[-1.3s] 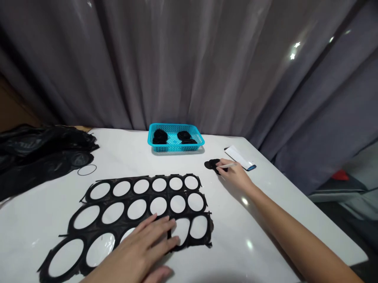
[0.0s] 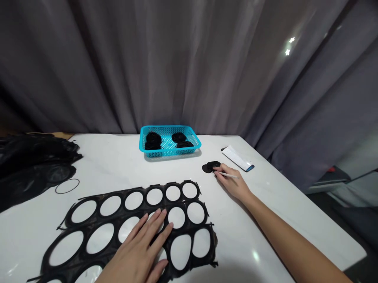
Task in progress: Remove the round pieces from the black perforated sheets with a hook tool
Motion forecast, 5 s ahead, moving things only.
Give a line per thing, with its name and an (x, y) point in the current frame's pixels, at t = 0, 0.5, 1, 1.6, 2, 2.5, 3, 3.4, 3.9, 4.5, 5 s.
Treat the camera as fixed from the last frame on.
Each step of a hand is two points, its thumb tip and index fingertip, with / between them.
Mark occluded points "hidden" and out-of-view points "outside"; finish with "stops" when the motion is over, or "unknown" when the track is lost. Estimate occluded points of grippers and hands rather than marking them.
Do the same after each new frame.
white hook tool: (227, 175) (226, 173) (245, 164) (192, 166) (190, 188) (190, 189) (199, 165) (196, 213) (197, 218) (206, 169) (174, 223)
black perforated sheet: (131, 234) (131, 237) (131, 239) (131, 243) (131, 242) (133, 237) (131, 239) (131, 243) (131, 245) (132, 243) (134, 246)
small bunch of black rubber rings: hidden (218, 171) (223, 167) (184, 168) (187, 170) stops
thick bunch of black rubber rings: hidden hidden hidden hidden hidden hidden (186, 172) (175, 219) (177, 221) (195, 170) (151, 232)
left hand: (165, 253)/(176, 224) (163, 254)/(175, 226) (164, 254)/(176, 227) (164, 257)/(175, 228) (170, 258)/(176, 225) (166, 257)/(180, 229) (163, 258)/(182, 234) (163, 266)/(184, 240) (165, 265)/(183, 233) (165, 272)/(180, 239) outside/(153, 253)
right hand: (217, 173)/(219, 175) (216, 173)/(217, 176) (226, 161)/(231, 164) (178, 171)/(184, 172) (176, 200)/(181, 200) (176, 199)/(181, 200) (194, 166)/(194, 168) (180, 227)/(184, 231) (182, 229)/(185, 234) (195, 170)/(197, 175) (157, 239)/(162, 244)

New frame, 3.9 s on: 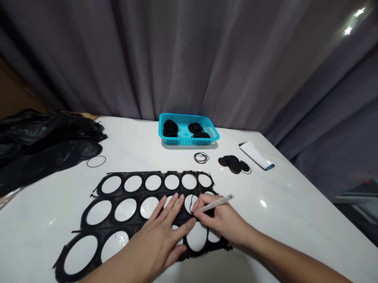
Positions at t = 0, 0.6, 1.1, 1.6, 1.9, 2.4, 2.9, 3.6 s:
white hook tool: (213, 204) (224, 159) (191, 205) (191, 231) (197, 165) (186, 180) (187, 194) (171, 173)
thick bunch of black rubber rings: (193, 204) (212, 159) (169, 210) (170, 210) (186, 163) (169, 185) (169, 184) (153, 184)
left hand: (180, 240)/(199, 216) (180, 245)/(195, 220) (157, 261)/(170, 228) (159, 260)/(171, 226) (159, 266)/(170, 231) (167, 220)/(169, 196) (165, 221)/(170, 196) (147, 226)/(149, 201)
right hand: (197, 211)/(201, 216) (213, 159)/(214, 164) (175, 216)/(179, 221) (173, 229)/(172, 232) (192, 166)/(192, 171) (173, 190)/(174, 192) (172, 196)/(172, 201) (157, 182)/(161, 186)

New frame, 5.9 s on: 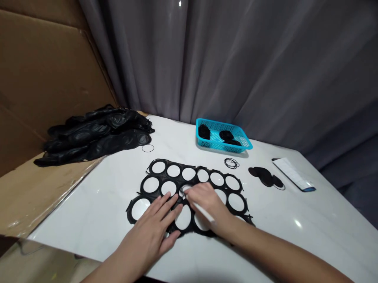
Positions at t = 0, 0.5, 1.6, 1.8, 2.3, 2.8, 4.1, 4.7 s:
white hook tool: (201, 210) (235, 195) (228, 217) (226, 218) (233, 241) (226, 216) (252, 173) (240, 182)
thick bunch of black rubber rings: (185, 191) (207, 194) (201, 216) (201, 216) (199, 207) (201, 214) (225, 179) (231, 184)
left hand: (176, 229)/(184, 207) (182, 246)/(199, 231) (184, 251)/(203, 232) (183, 252)/(202, 233) (183, 251)/(201, 234) (183, 250)/(202, 233) (207, 266)/(219, 247) (251, 273)/(273, 252)
right hand: (196, 190)/(194, 194) (214, 198)/(218, 205) (210, 226)/(214, 232) (208, 226)/(212, 232) (215, 217)/(210, 219) (208, 224)/(211, 230) (231, 173)/(239, 178) (240, 180)/(244, 178)

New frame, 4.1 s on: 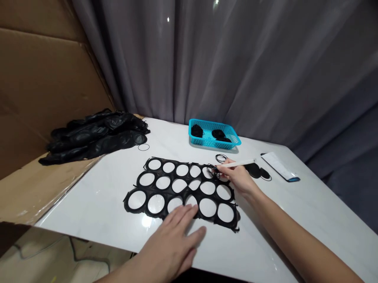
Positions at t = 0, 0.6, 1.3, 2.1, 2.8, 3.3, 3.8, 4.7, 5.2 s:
white hook tool: (235, 164) (224, 173) (196, 205) (208, 168) (175, 199) (175, 184) (181, 176) (171, 232) (175, 167)
black perforated sheet: (184, 189) (186, 191) (186, 192) (181, 190) (186, 196) (181, 200) (184, 198) (185, 198) (181, 199)
thick bunch of black rubber rings: (213, 171) (216, 174) (183, 198) (198, 163) (155, 208) (152, 196) (159, 190) (153, 210) (162, 177)
left hand: (195, 245)/(205, 230) (233, 249)/(250, 229) (168, 244)/(175, 224) (165, 244)/(176, 226) (153, 247)/(158, 222) (152, 213)/(145, 186) (149, 201)/(153, 186) (147, 241)/(155, 223) (139, 245)/(145, 225)
right hand: (217, 165)/(225, 170) (224, 170)/(228, 169) (181, 216)/(185, 220) (201, 169)/(203, 174) (158, 210)/(165, 212) (152, 198)/(162, 198) (163, 191)/(175, 189) (159, 228)/(158, 234) (164, 176)/(170, 178)

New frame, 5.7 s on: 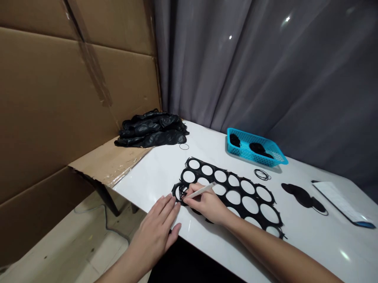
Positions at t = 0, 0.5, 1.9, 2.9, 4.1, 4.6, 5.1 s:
white hook tool: (200, 191) (195, 220) (201, 189) (221, 175) (230, 154) (213, 154) (207, 160)
thick bunch of black rubber rings: (182, 192) (180, 192) (186, 174) (201, 177) (222, 152) (198, 161) (193, 160)
left hand: (179, 222)/(182, 205) (178, 219)/(182, 206) (187, 197)/(187, 184) (192, 201)/(200, 188) (187, 205)/(198, 190) (198, 189)/(197, 175) (197, 192)/(197, 177)
right hand: (186, 198)/(191, 202) (185, 211)/(186, 209) (189, 183)/(192, 188) (207, 181)/(212, 184) (222, 153)/(223, 158) (200, 158)/(205, 161) (194, 165)/(198, 167)

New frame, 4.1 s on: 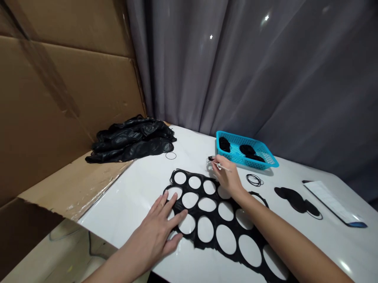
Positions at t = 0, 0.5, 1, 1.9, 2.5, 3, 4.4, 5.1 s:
white hook tool: (220, 165) (201, 167) (195, 174) (262, 169) (341, 199) (300, 162) (285, 197) (307, 177)
black perforated sheet: (217, 218) (217, 215) (214, 210) (215, 208) (215, 207) (213, 203) (212, 201) (209, 201)
thick bunch of black rubber rings: (211, 163) (185, 176) (180, 175) (237, 175) (296, 191) (279, 164) (259, 171) (259, 171)
left hand: (175, 232)/(187, 212) (187, 210)/(185, 192) (186, 213)/(186, 194) (177, 197)/(182, 184) (179, 214)/(187, 198) (182, 207)/(191, 196) (252, 227)/(264, 212) (252, 227)/(262, 213)
right hand: (211, 164)/(214, 169) (187, 174)/(194, 175) (181, 181)/(186, 182) (243, 169)/(251, 175) (312, 192)/(314, 193) (277, 163)/(282, 166) (265, 197)/(270, 202) (298, 176)/(299, 180)

